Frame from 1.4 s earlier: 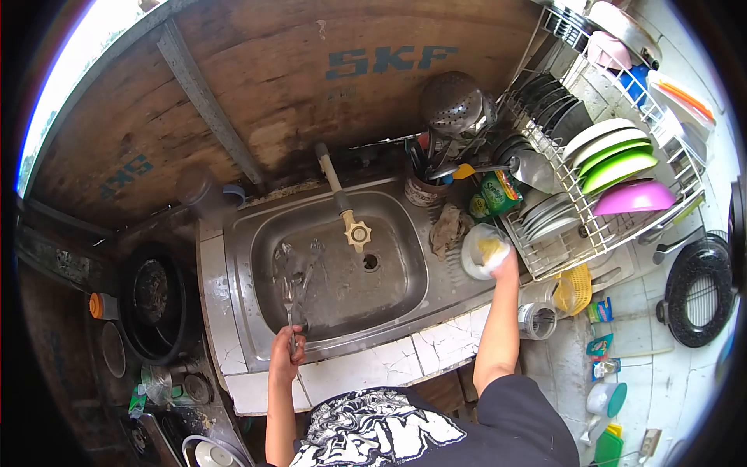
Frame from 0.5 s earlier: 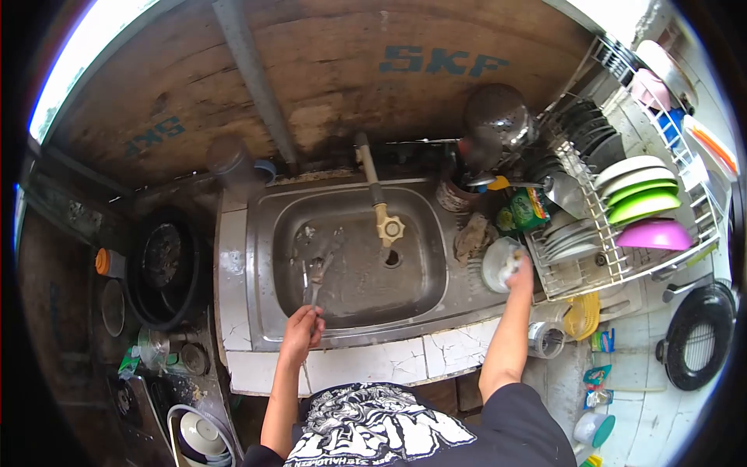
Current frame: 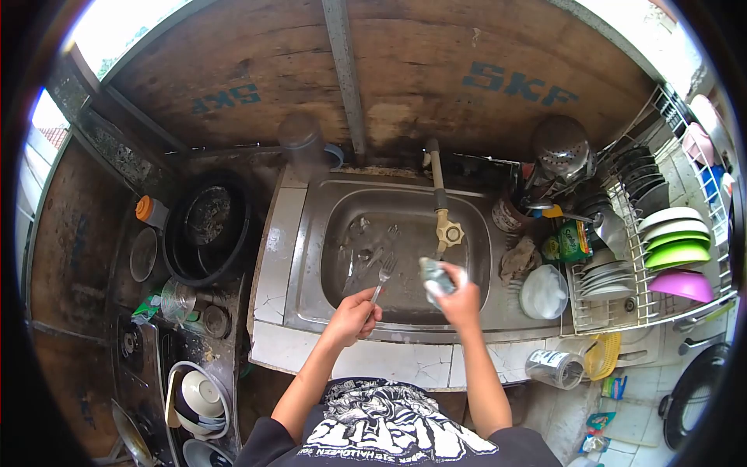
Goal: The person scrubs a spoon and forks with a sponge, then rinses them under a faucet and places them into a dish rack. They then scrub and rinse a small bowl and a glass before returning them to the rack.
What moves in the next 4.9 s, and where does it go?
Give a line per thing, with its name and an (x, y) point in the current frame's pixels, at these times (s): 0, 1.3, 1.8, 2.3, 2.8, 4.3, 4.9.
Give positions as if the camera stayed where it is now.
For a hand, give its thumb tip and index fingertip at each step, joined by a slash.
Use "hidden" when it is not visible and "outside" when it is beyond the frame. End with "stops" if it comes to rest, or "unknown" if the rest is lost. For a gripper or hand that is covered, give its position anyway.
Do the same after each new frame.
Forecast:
yellow-green soapy sponge: (437, 278) (411, 239) (380, 254) (381, 250) (392, 258) (397, 217) (412, 227)
metal fork: (381, 284) (376, 264) (378, 263) (387, 244) (382, 232) (359, 275) (354, 253)
left hand: (372, 308)/(383, 289) (361, 297)/(367, 275) (369, 296)/(374, 275) (377, 282)/(379, 286) (379, 225)/(381, 229) (373, 248)/(384, 233) (373, 253)/(368, 253)
right hand: (433, 285)/(441, 265) (407, 241)/(407, 229) (377, 255)/(374, 251) (382, 229)/(377, 234) (382, 237)/(378, 250) (399, 241)/(382, 223) (409, 245)/(400, 224)

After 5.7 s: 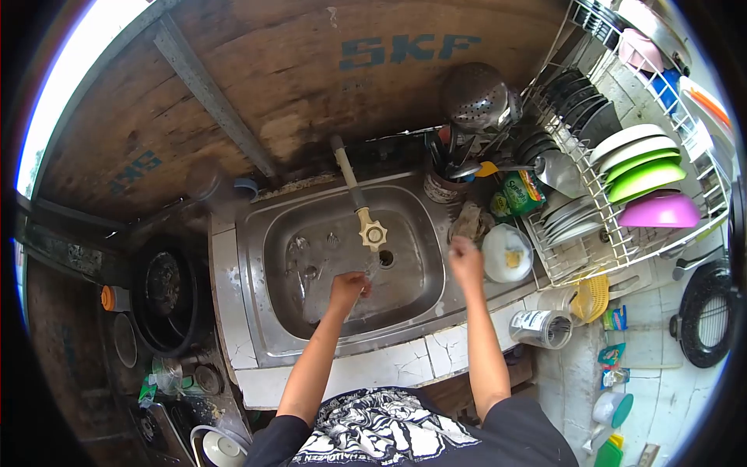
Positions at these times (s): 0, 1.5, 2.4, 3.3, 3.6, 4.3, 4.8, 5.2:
metal fork: (368, 276) (353, 253) (480, 225) (580, 320) (551, 321) hidden hidden hidden
metal spoon: hidden hidden hidden hidden hidden (361, 285) (382, 259) (400, 243)
left hand: (365, 280)/(367, 277) (338, 283)/(341, 283) (385, 242)/(383, 244) (304, 285)/(299, 278) (298, 280)/(296, 278) (358, 292)/(367, 298) (374, 269)/(378, 276) (384, 256)/(389, 257)
right hand: (451, 249)/(455, 239) (352, 230)/(350, 231) (505, 220)/(503, 207) (598, 324)/(606, 315) (611, 311)/(613, 305) (364, 262)/(358, 257) (392, 239)/(389, 237) (423, 223)/(420, 220)

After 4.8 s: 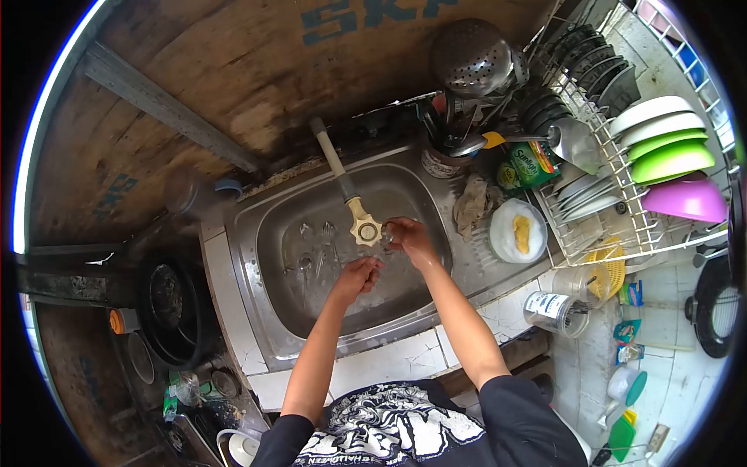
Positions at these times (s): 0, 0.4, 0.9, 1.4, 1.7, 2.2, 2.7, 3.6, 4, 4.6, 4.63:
yellow-green soapy sponge: (522, 233) (522, 233) (518, 221) (527, 224) (522, 221) (482, 246) (312, 299) (275, 286) (281, 296) (295, 255) (298, 250)
metal spoon: (382, 249) (400, 230) (334, 292) (323, 305) (311, 306) (321, 307) (311, 322) (274, 326) (272, 320) (283, 294) (285, 289)
left hand: (374, 261)/(380, 267) (384, 245)/(389, 245) (332, 304)/(338, 302) (324, 312)/(330, 310) (313, 315)/(319, 312) (322, 325)/(327, 312) (306, 331)/(309, 312) (282, 345)/(273, 333) (287, 336)/(275, 323) (294, 324)/(282, 304) (297, 326)/(285, 305)
right hand: (391, 226)/(387, 223) (423, 206)/(419, 202) (508, 226)/(518, 213) (526, 218)/(527, 213) (522, 218)/(524, 217) (491, 237)/(478, 220) (323, 297)/(315, 288) (274, 287)/(272, 277) (269, 286)/(267, 295) (280, 222)/(281, 245) (282, 218)/(283, 241)

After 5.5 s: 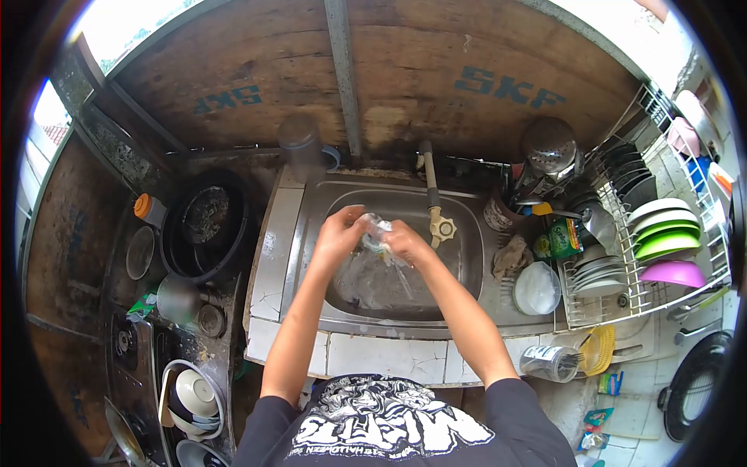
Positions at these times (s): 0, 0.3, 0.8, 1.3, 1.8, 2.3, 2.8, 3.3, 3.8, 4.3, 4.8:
yellow-green soapy sponge: (376, 238) (376, 252) (407, 277) (540, 279) stops
metal spoon: (390, 256) (368, 229) (344, 222) (364, 259) (446, 284) (441, 272) (439, 241) (425, 257) (414, 267) (443, 241) (416, 261)
left hand: (365, 218)/(363, 216) (353, 203)/(350, 201) (317, 193)/(315, 197) (334, 253)/(335, 253) (440, 281)/(439, 281) (418, 258)/(415, 264) (416, 262)/(420, 264) (417, 268)/(416, 270) (407, 276)/(404, 275) (419, 257)/(421, 254) (407, 266)/(403, 271)
right hand: (371, 230)/(371, 243) (369, 249)/(381, 250) (406, 280)/(412, 284) (547, 269)/(549, 274) (450, 290)/(448, 287) (426, 255)/(430, 260) (430, 248)/(433, 240) (438, 231)/(432, 232) (434, 239)/(434, 242) (441, 237)/(437, 234) (422, 249)/(418, 248)

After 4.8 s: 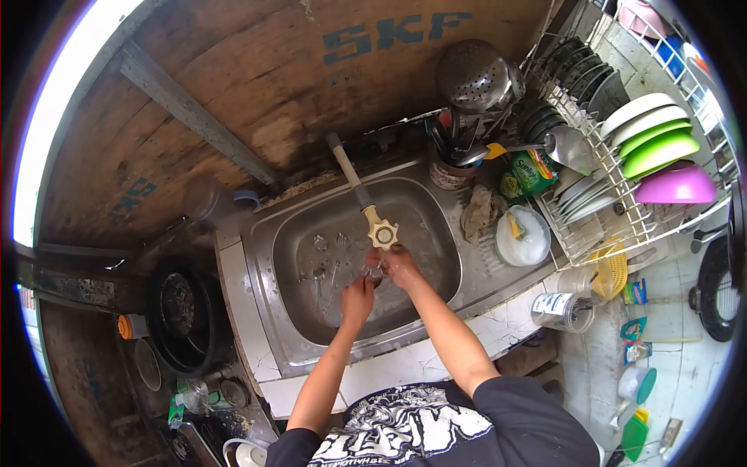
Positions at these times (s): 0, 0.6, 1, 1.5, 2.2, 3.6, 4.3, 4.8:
metal spoon: (377, 266) (401, 271) (510, 268) (591, 312) hidden hidden hidden hidden
metal spoon: hidden hidden hidden hidden (382, 283) (415, 233) (407, 236) (580, 272)
left hand: (369, 278)/(368, 284) (383, 305)/(383, 306) (320, 310)/(313, 302) (325, 309)/(318, 305) (377, 302)/(383, 309) (384, 256)/(385, 249) (326, 300)/(326, 297) (331, 288)/(325, 284)
right hand: (378, 251)/(374, 250) (395, 275)/(392, 277) (543, 274)/(541, 260) (613, 321)/(617, 311) (386, 265)/(384, 260) (431, 220)/(426, 208) (424, 233)/(419, 224) (613, 270)/(618, 259)

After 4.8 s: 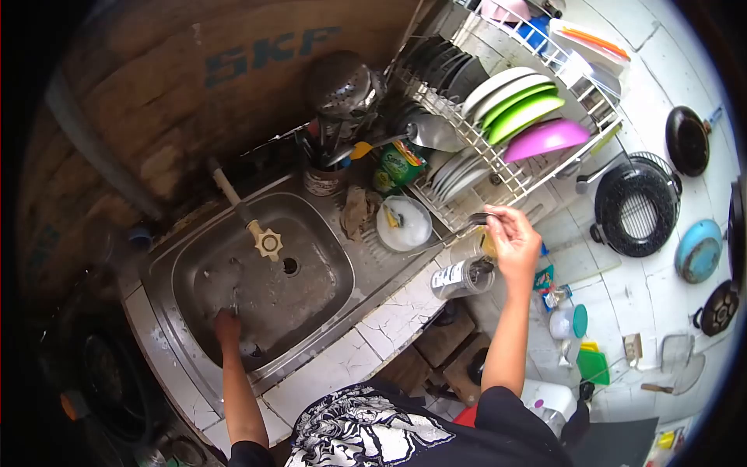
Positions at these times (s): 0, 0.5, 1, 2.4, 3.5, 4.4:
metal spoon: (461, 230) (476, 275) hidden hidden hidden hidden
metal fork: hidden (236, 286) (257, 289) (279, 281) (295, 243) (212, 317)
brown dishrag: (358, 211) (358, 211) (358, 211) (358, 211) (358, 211) (292, 269)
left hand: (236, 316)/(229, 314) (238, 318)/(232, 314) (254, 313)/(257, 312) (270, 299)/(276, 298) (278, 267)/(286, 272) (214, 338)/(222, 343)
right hand: (493, 219)/(495, 209) (500, 278)/(505, 262) (359, 264)/(356, 257) (287, 245)/(287, 248) (307, 215)/(309, 217) (295, 256)/(290, 239)

